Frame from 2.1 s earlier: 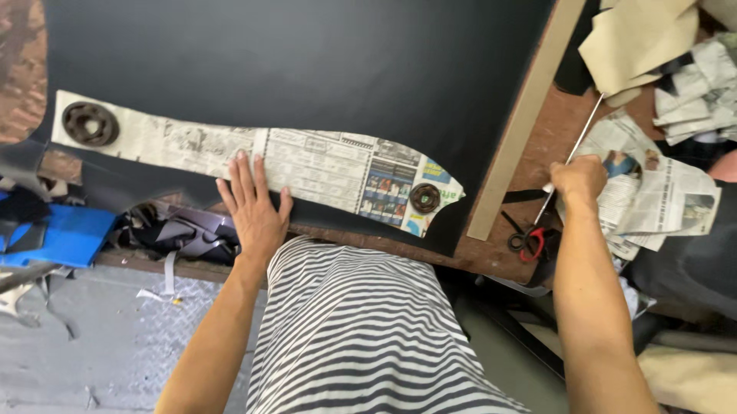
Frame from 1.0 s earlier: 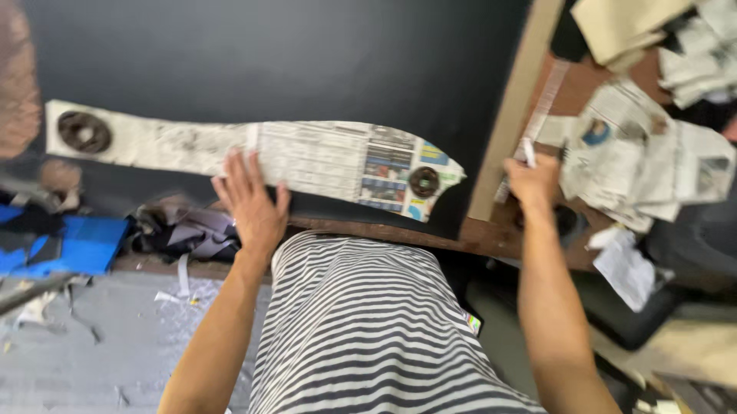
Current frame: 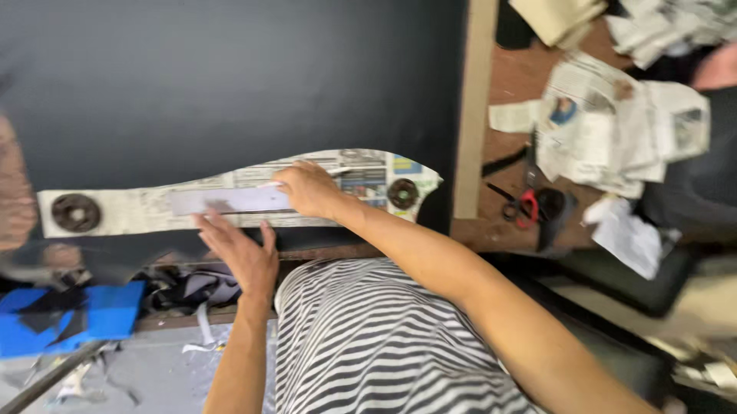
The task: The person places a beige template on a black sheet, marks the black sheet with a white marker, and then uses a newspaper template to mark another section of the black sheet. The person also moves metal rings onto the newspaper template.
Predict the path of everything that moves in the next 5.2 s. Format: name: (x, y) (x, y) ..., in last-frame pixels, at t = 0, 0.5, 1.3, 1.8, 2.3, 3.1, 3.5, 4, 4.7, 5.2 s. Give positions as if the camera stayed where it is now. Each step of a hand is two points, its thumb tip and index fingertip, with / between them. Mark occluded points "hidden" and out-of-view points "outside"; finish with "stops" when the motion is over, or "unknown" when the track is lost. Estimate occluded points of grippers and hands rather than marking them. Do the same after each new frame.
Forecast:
white marker: (334, 171) (493, 150) (527, 144) (508, 149) (412, 125) (183, 159) (150, 121) (176, 122) (222, 136) (242, 138)
metal ruler: (240, 200) (257, 180) stops
long beige template strip: (476, 108) (490, 123) (503, 149) (478, 158) (423, 115) hidden hidden hidden hidden hidden
newspaper template: (253, 187) (253, 187) (253, 187) (253, 187) (228, 206) (211, 185) (198, 194) (214, 187) (205, 186) (198, 178)
left hand: (267, 221)/(210, 210) (280, 230)/(245, 208) (271, 236)/(240, 216) (170, 244)/(157, 233) (15, 210)/(3, 198) (87, 182)/(82, 174) (123, 185)/(116, 184) (132, 187)/(125, 186) (120, 182)/(113, 183) (121, 172)/(111, 173)
right hand: (281, 190)/(275, 187) (468, 154)/(491, 148) (497, 154)/(515, 146) (482, 150)/(484, 148) (396, 128)/(403, 121) (173, 165)/(165, 153) (87, 136)/(82, 127) (161, 127)/(156, 116) (214, 146)/(214, 136) (231, 155)/(232, 144)

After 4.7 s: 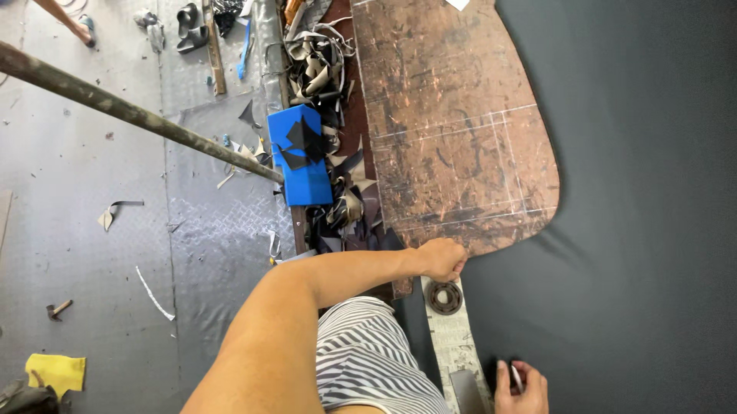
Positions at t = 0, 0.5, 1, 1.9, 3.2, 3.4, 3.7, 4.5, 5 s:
white marker: (516, 376) (515, 387) (520, 388) (528, 381) (536, 386) (532, 384) (529, 383) (531, 384) (524, 363)
newspaper template: (456, 356) (467, 351) (474, 350) (478, 343) (473, 349) (466, 346) stops
left hand: (454, 277)/(453, 271) (465, 281)/(463, 272) (467, 278)/(467, 271) (467, 274)/(468, 267) (469, 275)/(470, 264) (447, 277)/(453, 268) (428, 275)/(430, 266) (426, 262)/(428, 256) (413, 233)/(417, 231)
right hand: (502, 364)/(514, 365) (493, 368)/(505, 370) (499, 368)/(510, 369) (504, 363)/(514, 367) (512, 365)/(521, 371) (507, 365)/(517, 371) (502, 362)/(513, 368) (507, 373)/(518, 377) (507, 342)/(518, 347)

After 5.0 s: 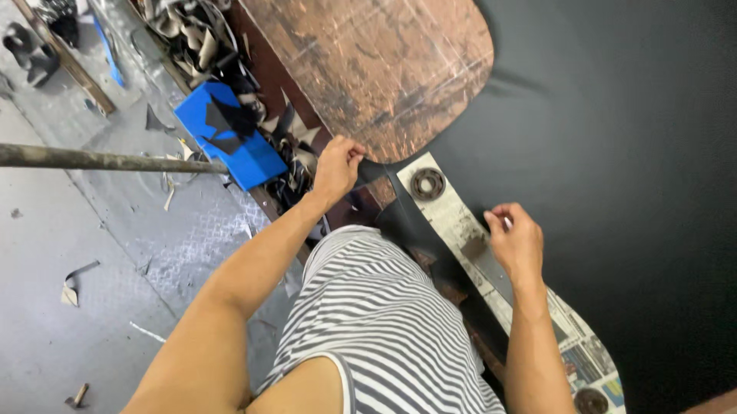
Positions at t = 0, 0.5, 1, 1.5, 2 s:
white marker: (507, 222) (489, 242) (488, 250) (474, 240) hidden
newspaper template: (502, 287) (532, 306) (508, 289) (453, 236) (464, 232)
large metal bearing ring: (427, 184) (432, 192) (431, 204) stops
left hand: (359, 161)/(362, 157) (409, 189)/(416, 178) (410, 197)/(427, 182) (410, 197)/(424, 179) (456, 266)/(464, 237)
right hand: (488, 213)/(497, 212) (420, 213)/(448, 175) (420, 220)/(444, 188) (462, 240)/(474, 216) (469, 249)/(484, 234)

